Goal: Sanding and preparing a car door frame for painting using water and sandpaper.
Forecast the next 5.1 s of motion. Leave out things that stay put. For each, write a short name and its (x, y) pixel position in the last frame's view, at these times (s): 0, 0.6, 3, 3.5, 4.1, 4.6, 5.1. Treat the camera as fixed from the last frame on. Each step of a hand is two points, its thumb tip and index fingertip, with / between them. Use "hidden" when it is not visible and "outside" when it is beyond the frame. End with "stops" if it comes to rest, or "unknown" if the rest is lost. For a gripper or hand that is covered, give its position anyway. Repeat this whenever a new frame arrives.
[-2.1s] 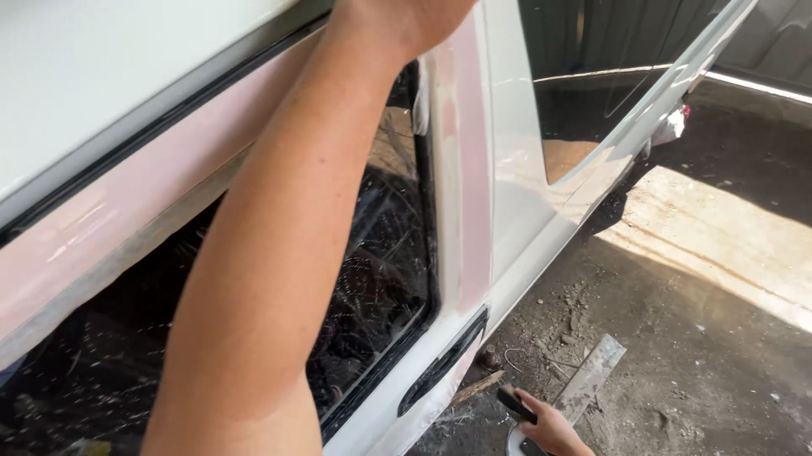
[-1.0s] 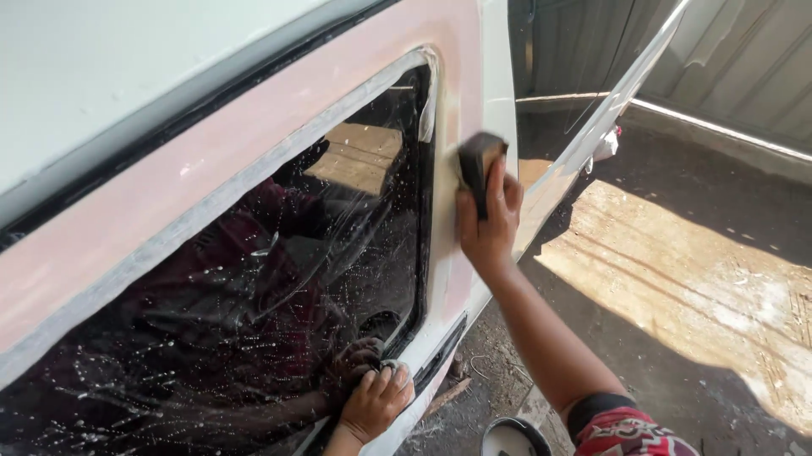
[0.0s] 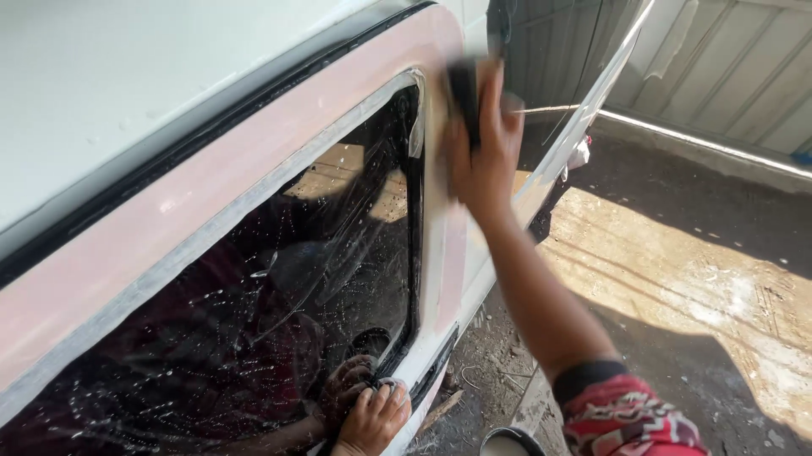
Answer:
wooden sanding block wrapped in dark sandpaper: (468, 101) (436, 89) hidden hidden (490, 405) (502, 382) (467, 276)
small grey wet rag: (392, 385) (400, 387) hidden hidden (437, 406) (399, 299) (406, 332)
left hand: (403, 414)/(408, 399) (410, 415)/(413, 401) outside/(483, 447) unknown
right hand: (460, 123)/(499, 74) (430, 121)/(454, 73) unknown

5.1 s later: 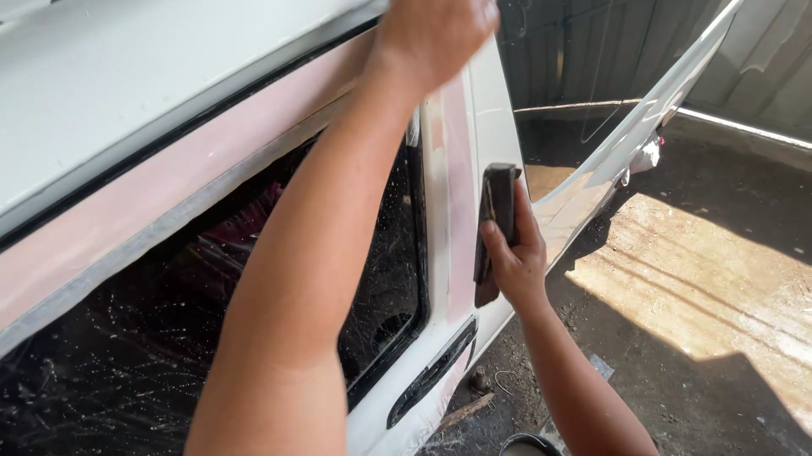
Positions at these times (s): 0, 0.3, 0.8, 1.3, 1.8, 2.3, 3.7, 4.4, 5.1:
wooden sanding block wrapped in dark sandpaper: (496, 228) (484, 183) (479, 147) (479, 146) (488, 115) (476, 79) (473, 24) (472, 118) (280, 42)
small grey wet rag: (436, 278) (437, 296) (439, 318) (442, 329) (441, 326) (439, 324) (444, 232) stops
right hand: (488, 226)/(518, 185) (481, 199)/(513, 162) (470, 157)/(497, 120) (471, 149)/(500, 109) (484, 129)/(517, 91) (472, 109)/(501, 64) (464, 67)/(489, 19) (465, 130)/(494, 84) (357, 59)/outside

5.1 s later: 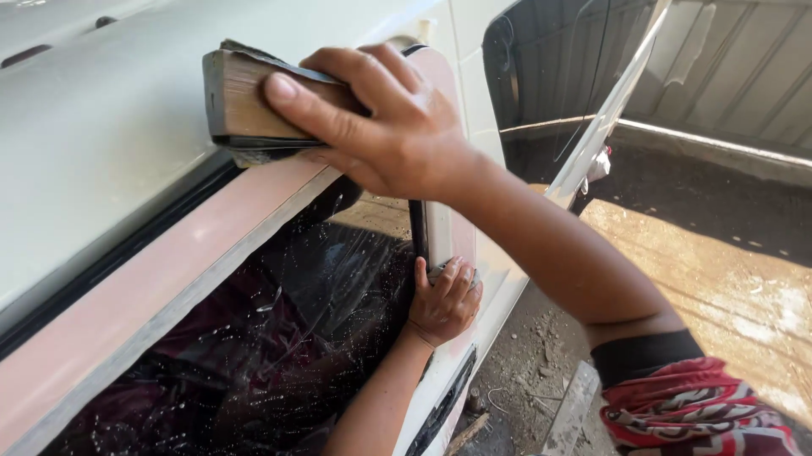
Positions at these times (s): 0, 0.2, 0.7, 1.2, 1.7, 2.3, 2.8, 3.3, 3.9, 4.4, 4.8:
wooden sanding block wrapped in dark sandpaper: (282, 108) (434, 34) (379, 57) (320, 74) (170, 133) (401, 64) (478, 57) (476, 120) (425, 44) (413, 39) (358, 65)
right hand: (356, 115)/(321, 47) (419, 64)/(421, 5) (375, 91)/(366, 43) (353, 98)/(323, 57) (295, 129)/(239, 95) (401, 110)/(404, 50) (462, 88)/(479, 25) (483, 110)/(479, 62) (444, 68)/(431, 7) (440, 58)/(403, 20) (388, 68)/(327, 37)

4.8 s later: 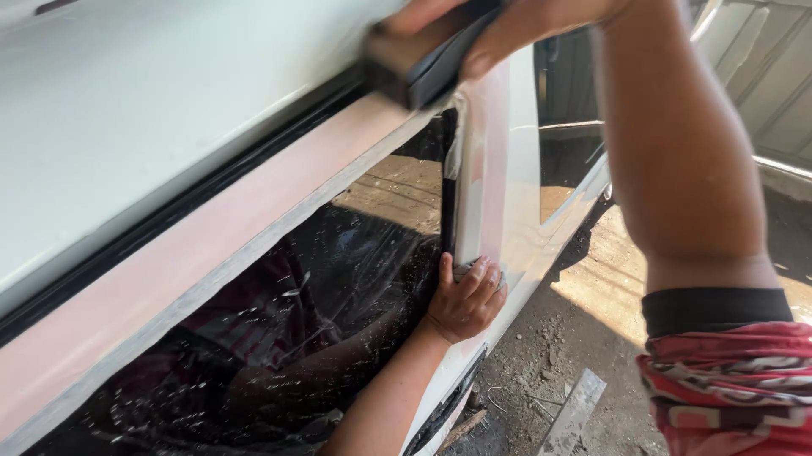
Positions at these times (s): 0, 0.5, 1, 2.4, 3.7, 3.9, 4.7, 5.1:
wooden sanding block wrapped in dark sandpaper: (429, 53) (435, 25) (424, 28) (384, 81) (87, 337) (171, 275) (484, 56) (595, 97)
small grey wet rag: (472, 270) (474, 262) (466, 265) (467, 271) (438, 418) (423, 442) (435, 436) (389, 188)
left hand: (502, 291)/(501, 284) (501, 286)/(498, 277) (497, 285)/(494, 275) (499, 295)/(497, 285) (446, 425)/(438, 407) (433, 447)/(423, 428) (440, 437)/(441, 418) (406, 202)/(391, 200)
right hand: (460, 59)/(400, 21) (460, 54)/(394, 15) (440, 66)/(373, 20) (418, 90)/(360, 43) (162, 375)/outside (227, 313)/(81, 349) (518, 75)/(501, 41) (582, 126)/(588, 65)

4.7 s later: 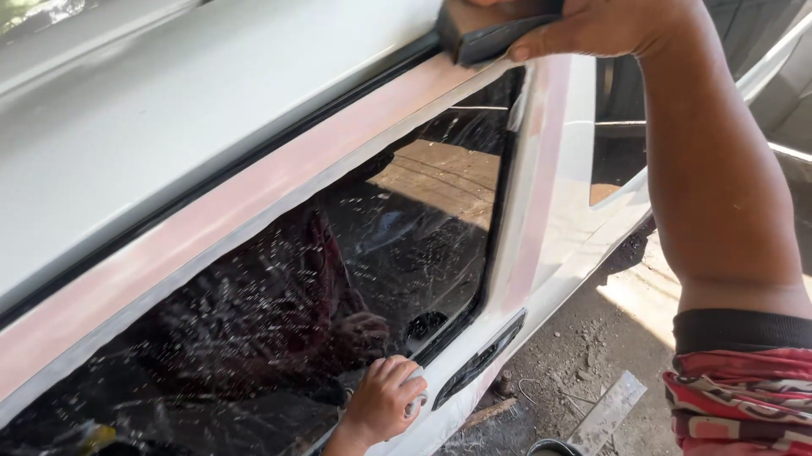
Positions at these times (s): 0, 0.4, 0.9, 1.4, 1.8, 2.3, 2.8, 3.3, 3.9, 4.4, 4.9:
wooden sanding block wrapped in dark sandpaper: (495, 25) (607, 77) (564, 271) (502, 117) (516, 137) (517, 95) (534, 34) (552, 13) (530, 79) (543, 118) (541, 128)
small grey wet rag: (414, 398) (373, 154) (387, 121) (402, 87) (414, 60) (438, 57) (458, 60) (467, 69) (461, 60) (464, 49) (477, 41)
left hand: (419, 400)/(422, 383) (389, 169)/(374, 166) unknown
right hand: (529, 47)/(515, 10) (588, 107)/(604, 41) (560, 259)/(573, 219) (490, 136)/(520, 96) (507, 138)/(541, 96) (508, 99)/(544, 52) (522, 70)/(556, 23) (531, 40)/outside (525, 92)/(566, 47) (528, 121)/(574, 78) (530, 138)/(572, 95)

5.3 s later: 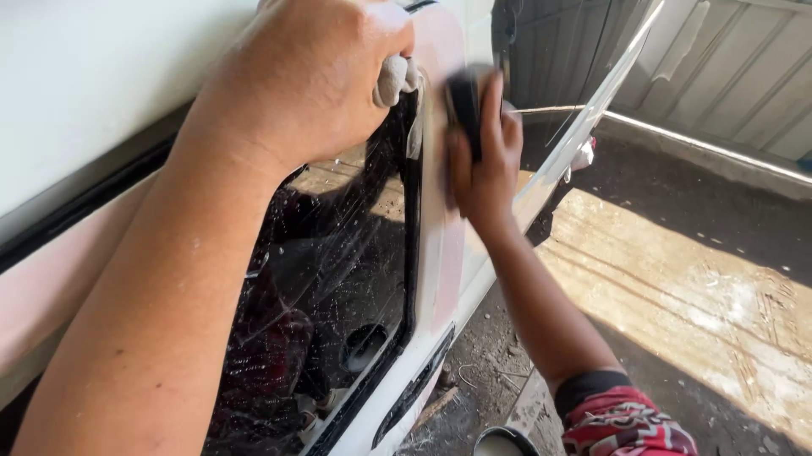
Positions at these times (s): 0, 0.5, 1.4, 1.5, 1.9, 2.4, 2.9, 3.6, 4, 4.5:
wooden sanding block wrapped in dark sandpaper: (471, 110) (463, 13) (408, 12) (411, 10) (425, 18) (393, 28) (356, 36) (405, 330) (457, 352) (440, 363)
small grey wet rag: (397, 79) (384, 246) (372, 398) (365, 389) (353, 445) (343, 433) (364, 406) (384, 323) (415, 351) (455, 388)
left hand: (386, 74)/(391, 62) (420, 141)/(424, 134) (375, 404)/(380, 391) (363, 404)/(370, 394) outside/(358, 433) (349, 447)/(351, 429) (370, 414)/(367, 394) (411, 316)/(403, 296) (456, 352)/(447, 320) (461, 358)/(427, 322)
right hand: (460, 113)/(499, 66) outside (363, 33)/outside (357, 26)/outside outside (350, 51)/outside (325, 64)/outside (421, 315)/(404, 289) (471, 315)/(439, 320) (475, 337)/(450, 334)

